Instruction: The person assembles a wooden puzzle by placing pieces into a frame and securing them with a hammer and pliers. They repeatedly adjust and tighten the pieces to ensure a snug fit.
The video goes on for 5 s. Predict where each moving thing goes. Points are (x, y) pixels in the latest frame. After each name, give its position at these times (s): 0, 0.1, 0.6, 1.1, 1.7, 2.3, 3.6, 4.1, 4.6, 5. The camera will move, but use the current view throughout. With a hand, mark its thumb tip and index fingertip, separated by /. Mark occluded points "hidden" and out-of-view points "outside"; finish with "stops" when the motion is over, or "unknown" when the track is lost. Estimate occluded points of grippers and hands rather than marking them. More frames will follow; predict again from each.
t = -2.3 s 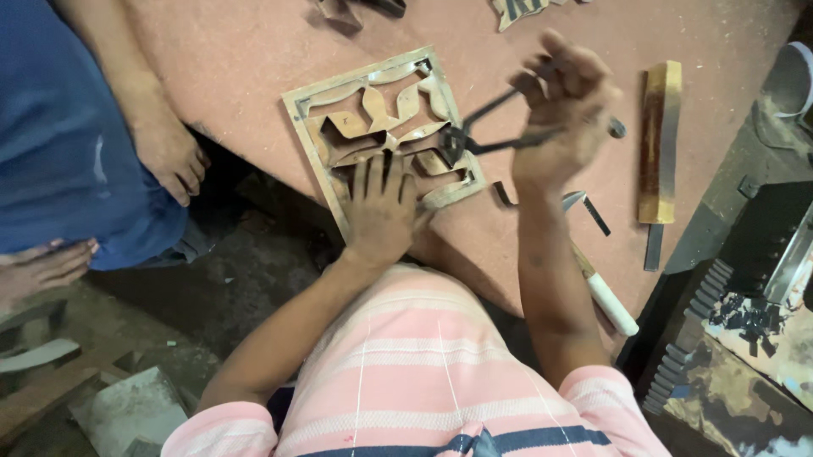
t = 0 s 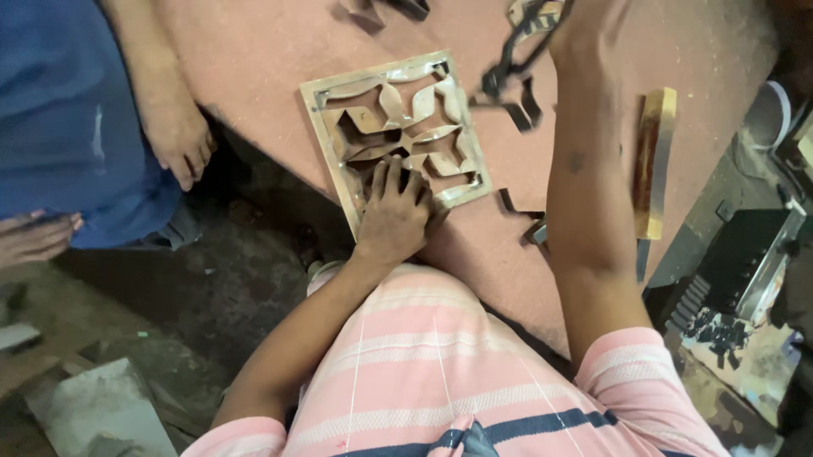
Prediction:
square wooden frame with leaf pattern: (395, 142) (395, 142) (395, 142) (423, 135) (415, 130) (411, 136) (425, 133) (438, 138) (446, 132) (431, 132)
long black steel pincers: hidden (485, 16) (600, 181) (528, 178) (459, 189) (454, 204) (614, 244) (595, 22) (522, 130) (455, 90)
bent dark metal strip: hidden hidden (447, 163) (447, 163) (447, 163) (441, 160) (554, 212) hidden hidden hidden
left hand: (440, 215)/(421, 191) (438, 214)/(420, 189) (370, 210)/(332, 167) (400, 219)/(367, 162) (422, 99)/(422, 67) (419, 105)/(419, 71) (415, 84)/(410, 53) (413, 95)/(413, 66) (366, 90)/(369, 64) (451, 215)/(452, 167)

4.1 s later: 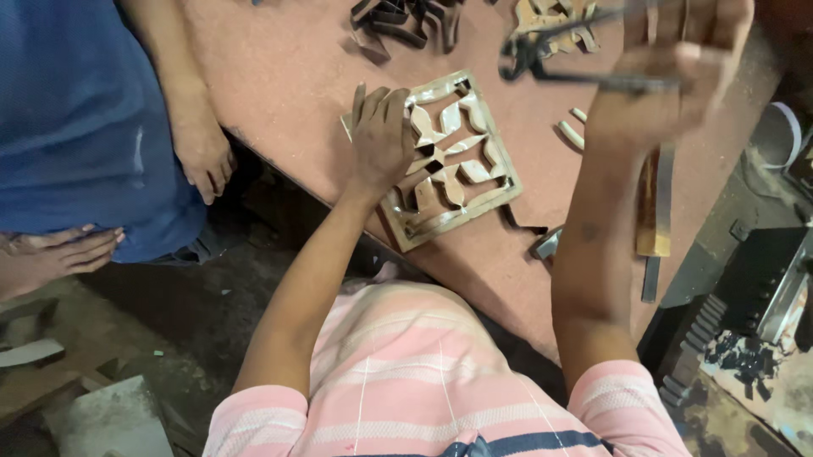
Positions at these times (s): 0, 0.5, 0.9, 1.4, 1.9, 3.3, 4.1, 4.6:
long black steel pincers: (574, 53) (503, 154) (439, 115) (415, 111) (412, 101) (393, 124) (425, 191) (585, 139)
bent dark metal strip: (360, 154) (360, 154) (360, 154) (383, 146) (388, 143) (379, 142) (390, 154) (544, 85)
left hand: (405, 119)/(406, 92) (361, 113)/(363, 89) (441, 234)/(441, 187) (449, 228)/(444, 180) (452, 225)/(445, 186) (389, 197)/(349, 92) (387, 202)/(348, 102) (391, 206)/(345, 110)
right hand: (680, 53)/(706, 28) (565, 150)/(577, 112) (478, 85)/(479, 52) (430, 48)/(435, 31) outside/(417, 11) (388, 51)/(384, 70) (447, 178)/(441, 155) (702, 160)/(673, 172)

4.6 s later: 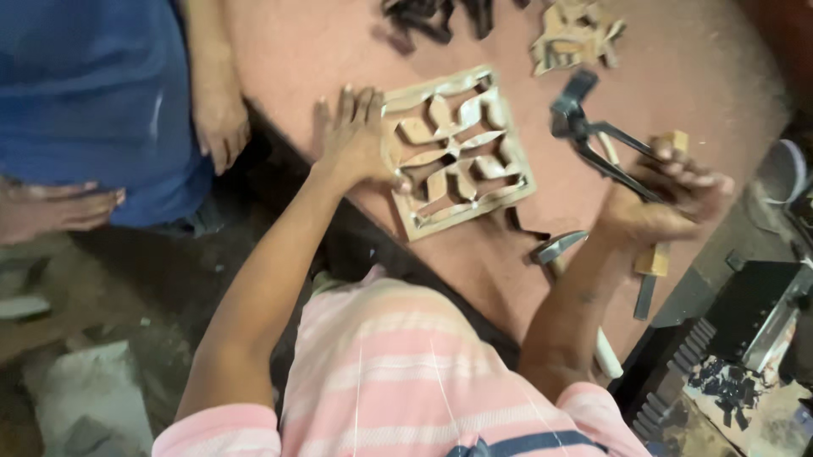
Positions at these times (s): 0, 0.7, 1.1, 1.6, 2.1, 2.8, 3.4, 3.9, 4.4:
square wooden frame with leaf pattern: (452, 152) (468, 143) (460, 139) (460, 134) (451, 129) (447, 132) (452, 146) (453, 144) (460, 143)
long black steel pincers: (607, 150) (618, 25) (556, 129) (497, 111) (484, 108) (436, 130) (435, 124) (472, 128) (485, 114)
left hand: (405, 192)/(374, 91) (411, 170)/(392, 97) (414, 181)/(404, 109) (414, 185)/(398, 108) (433, 223)/(435, 199) (432, 221)/(428, 198) (429, 227)/(429, 203) stops
right hand: (718, 183)/(689, 191) (715, 36)/(724, 38) (639, 102)/(636, 97) (534, 68)/(524, 79) (565, 62)/(526, 61) (463, 66)/(449, 83) (446, 32)/(443, 57) (555, 40)/(525, 56) (544, 35)/(525, 6)

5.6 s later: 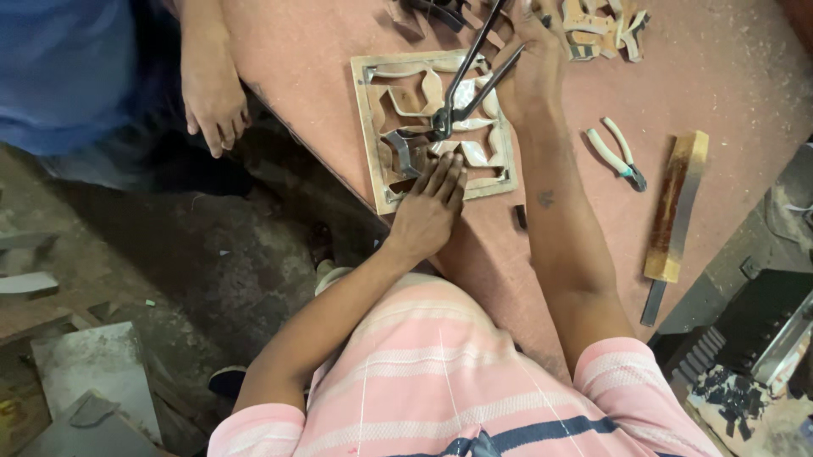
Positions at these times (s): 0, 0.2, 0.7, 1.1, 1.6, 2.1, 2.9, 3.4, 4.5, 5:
square wooden frame with leaf pattern: (432, 129) (434, 131) (438, 129) (441, 125) (431, 131) (449, 126) (454, 131) (453, 126) (462, 152) (462, 152)
long black steel pincers: (467, 84) (464, 84) (441, 95) (448, 76) (437, 82) (440, 102) (460, 95) (446, 82) (653, 257) (632, 323)
bent dark metal strip: (401, 151) (402, 152) (405, 151) (403, 150) (405, 149) (414, 151) (420, 145) (426, 130) hidden hidden
left hand: (457, 204)/(462, 166) (452, 207)/(463, 170) (457, 203)/(465, 168) (456, 206)/(462, 170) (454, 212)/(462, 180) (446, 218)/(448, 186) (387, 144)/(388, 80) (401, 152)/(391, 48) (462, 153)/(474, 127) (506, 39)/outside
right hand: (520, 6)/outside outside outside outside outside outside/(485, 22) outside outside/(467, 13) outside/(800, 245) (683, 350)/(676, 318)

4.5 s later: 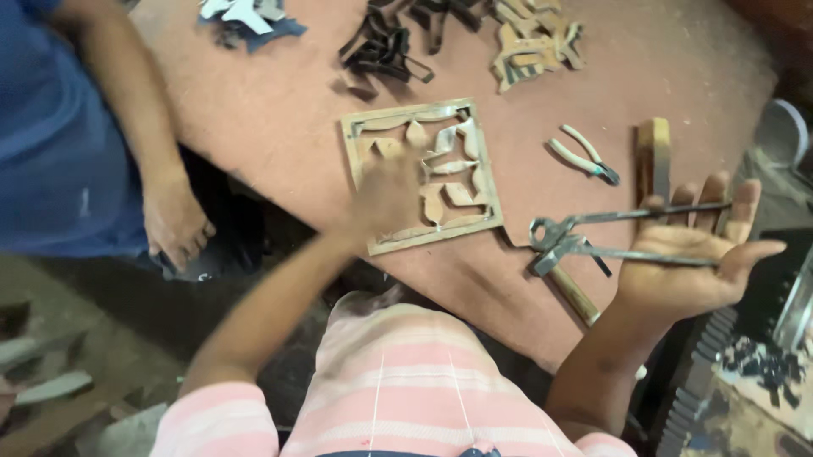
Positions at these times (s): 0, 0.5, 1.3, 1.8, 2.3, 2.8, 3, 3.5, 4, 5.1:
square wooden frame with leaf pattern: (422, 175) (422, 175) (408, 174) (417, 166) (415, 166) (412, 170) (408, 166) (397, 168) (360, 149) (364, 145)
long black steel pincers: (607, 236) (597, 305) (553, 294) (540, 283) (537, 286) (544, 289) stops
left hand: (411, 170)/(419, 144) (439, 57)/(428, 15) (379, 236)/(380, 205) (372, 240)/(366, 214) (376, 242)/(370, 218) (375, 238)/(374, 225) (387, 209)/(390, 189) (407, 243)/(413, 200) (316, 188)/(330, 169) (407, 216)/(402, 209)
right hand: (777, 243)/(740, 199) (648, 324)/(643, 293) (600, 282)/(590, 271) (592, 259)/(582, 257) (593, 269)/(583, 267) (593, 279)/(582, 274) (590, 280)/(582, 272) (600, 278)/(585, 271) (614, 280)/(593, 276) (600, 276)/(582, 269)

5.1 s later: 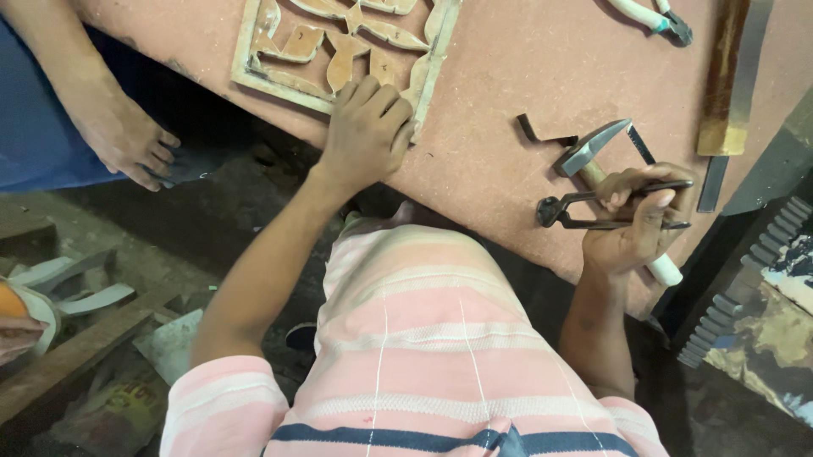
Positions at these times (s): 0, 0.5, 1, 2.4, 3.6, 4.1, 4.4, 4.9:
square wooden frame with leaf pattern: (352, 22) (323, 37) (313, 57) (385, 46) (401, 62) (386, 58) (390, 50) (341, 24)
long black steel pincers: (592, 212) (592, 201) (589, 211) (566, 74) (618, 198) (608, 195) (609, 169) (483, 88)
left hand: (412, 128)/(404, 119) (348, 139)/(331, 115) (316, 94)/(313, 55) (476, 69)/(492, 7) (478, 116)/(485, 109) (481, 99)/(476, 99) (473, 126)/(474, 75) (315, 133)/(342, 122)
right hand: (673, 195)/(647, 182) (675, 187)/(643, 179) (685, 182)/(655, 173) (694, 40)/outside (684, 179)/(657, 158) (695, 163)/(658, 150) (739, 123)/(701, 119) (612, 32)/(540, 11)

